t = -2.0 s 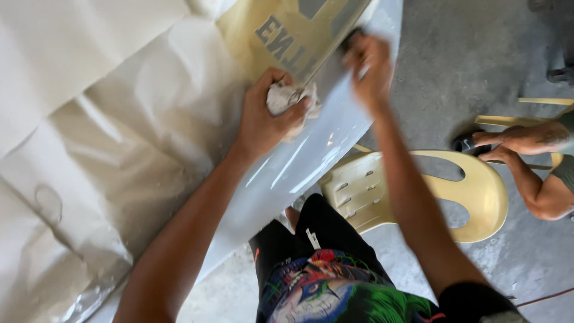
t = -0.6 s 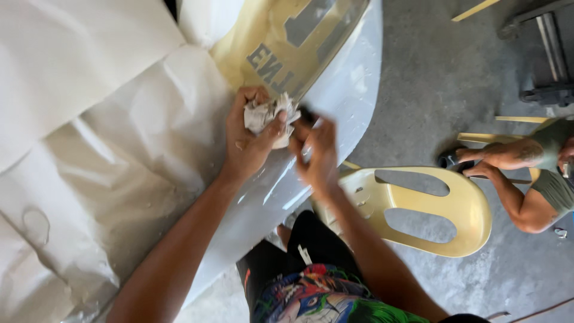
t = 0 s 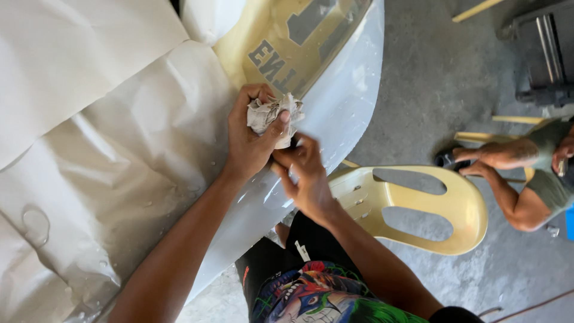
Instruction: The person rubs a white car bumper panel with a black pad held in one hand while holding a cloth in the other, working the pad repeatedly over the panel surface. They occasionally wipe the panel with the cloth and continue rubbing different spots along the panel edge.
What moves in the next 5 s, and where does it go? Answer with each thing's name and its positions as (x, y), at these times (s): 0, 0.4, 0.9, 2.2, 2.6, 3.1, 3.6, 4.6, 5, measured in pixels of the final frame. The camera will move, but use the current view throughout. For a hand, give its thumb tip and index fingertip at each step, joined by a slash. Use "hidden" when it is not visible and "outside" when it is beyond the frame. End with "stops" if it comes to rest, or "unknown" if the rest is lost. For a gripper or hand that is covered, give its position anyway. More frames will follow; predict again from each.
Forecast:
black sanding pad: (289, 146) (343, 56) (359, 45) hidden (345, 49) (338, 75) (319, 96) (319, 117) (314, 121)
crumpled white cloth: (274, 118) (280, 116) (280, 115) (280, 114) (279, 110) (289, 114) (299, 132) (298, 140) (292, 140)
left hand: (288, 112)/(270, 100) (295, 116)/(277, 103) (295, 116)/(276, 104) (297, 114)/(275, 100) (298, 110)/(276, 99) (312, 120)/(294, 99) (318, 143)/(309, 120) (314, 158)/(302, 137) (308, 155)/(296, 134)
right hand: (287, 155)/(289, 150) (339, 58)/(344, 47) (351, 39)/(360, 26) (310, 139)/(309, 128) (345, 55)/(342, 34) (338, 93)/(334, 72) (325, 122)/(327, 87) (309, 141)/(327, 100) (321, 155)/(310, 117)

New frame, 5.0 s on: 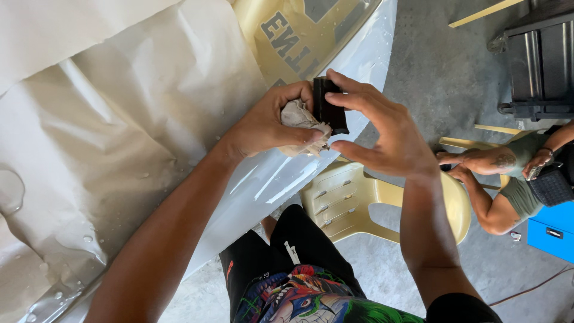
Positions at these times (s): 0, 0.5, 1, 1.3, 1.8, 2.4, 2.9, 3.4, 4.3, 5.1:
black sanding pad: (330, 105) (324, 106) (329, 106) (324, 95) (322, 91) (372, 50) (347, 65) (322, 79) (374, 20) (319, 111)
crumpled white cloth: (303, 124) (303, 125) (305, 125) (304, 117) (304, 120) (301, 106) (295, 98) (292, 94) (288, 92) (285, 96)
left hand: (319, 140)/(307, 118) (322, 143)/(300, 120) (323, 145)/(304, 122) (321, 136)/(304, 114) (323, 135)/(307, 112) (322, 120)/(308, 97) (312, 105)/(297, 87) (309, 100)/(290, 80) (306, 103)/(288, 78) (311, 119)/(288, 92)
right hand: (333, 142)/(329, 99) (330, 131)/(330, 106) (329, 131)/(335, 98) (328, 129)/(325, 87) (324, 108)/(330, 86) (364, 46)/(378, 16) (312, 118)/(313, 101) (325, 103)/(325, 75) (373, 11)/outside (312, 119)/(312, 109)

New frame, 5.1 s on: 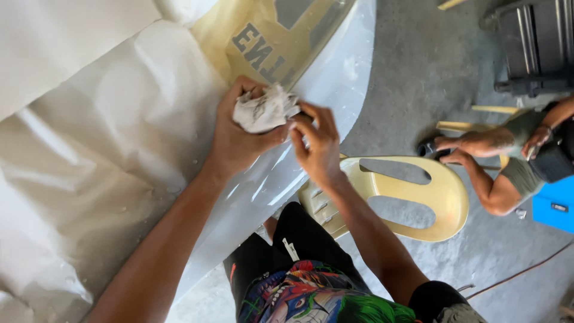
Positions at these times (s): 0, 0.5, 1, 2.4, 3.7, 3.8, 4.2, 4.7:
black sanding pad: (303, 117) (307, 76) hidden (314, 71) (278, 154) (316, 102) (359, 67) (351, 74)
crumpled white cloth: (265, 109) (278, 137) (251, 105) (265, 96) stops
left hand: (293, 129)/(267, 103) (290, 158)/(286, 138) (271, 110)/(243, 81) (289, 102)/(258, 74) (286, 105)/(260, 79) (284, 104)/(256, 81) (286, 101)/(259, 77) (287, 101)/(259, 76)
right hand: (297, 125)/(296, 116) (312, 94)/(312, 83) (296, 129)/(289, 108) (318, 82)/(320, 69) (277, 166)/(280, 152) (313, 113)/(320, 92) (348, 74)/(362, 47) (339, 82)/(349, 62)

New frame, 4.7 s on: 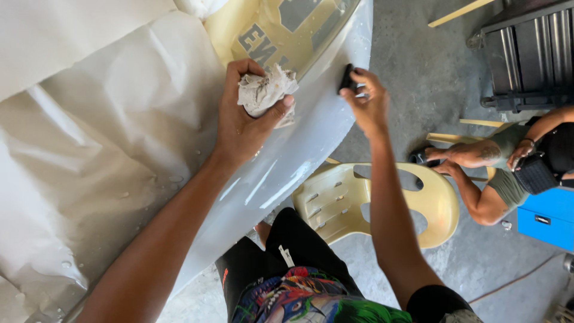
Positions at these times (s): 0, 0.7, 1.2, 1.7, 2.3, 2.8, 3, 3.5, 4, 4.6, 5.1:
black sanding pad: (348, 80) (304, 119) (326, 89) (345, 69) (341, 84) (356, 68) (288, 140) (311, 109) (360, 56) (350, 56) (341, 80)
right hand: (337, 87)/(346, 68) (293, 133)/(305, 112) (314, 94)/(332, 74) (333, 69)/(347, 51) (330, 85)/(340, 71) (344, 69)/(357, 54) (277, 152)/(289, 133) (300, 119)/(324, 94) (350, 59)/(361, 33) (349, 54)/(359, 39) (341, 74)/(353, 66)

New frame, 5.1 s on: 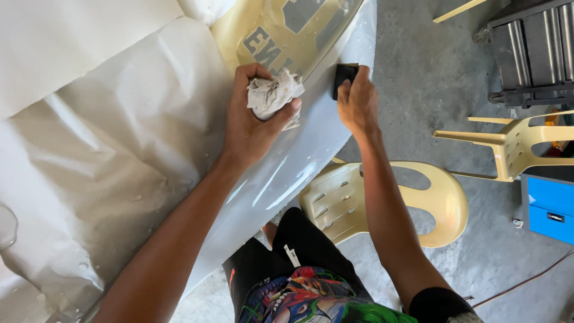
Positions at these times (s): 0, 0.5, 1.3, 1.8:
black sanding pad: (345, 81) (331, 103) (355, 78) (324, 138)
right hand: (345, 75)/(357, 66) (323, 98)/(343, 92) (345, 62)/(363, 63) (323, 137)/(323, 126)

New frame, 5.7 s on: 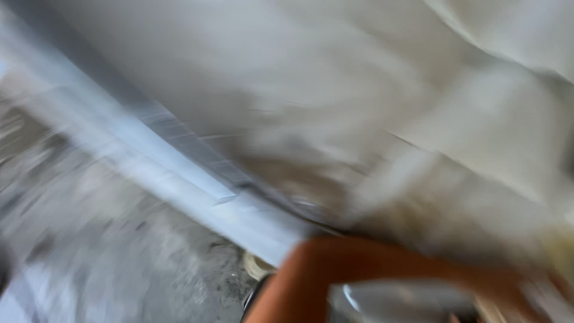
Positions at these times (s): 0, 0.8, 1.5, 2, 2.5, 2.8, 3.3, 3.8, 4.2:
left hand: outside/(558, 298) outside outside outside outside/(541, 322) outside/(542, 317) outside/(544, 318) outside/(545, 320) outside/(539, 320)
right hand: (437, 274)/(460, 276) outside outside outside outside outside outside outside outside

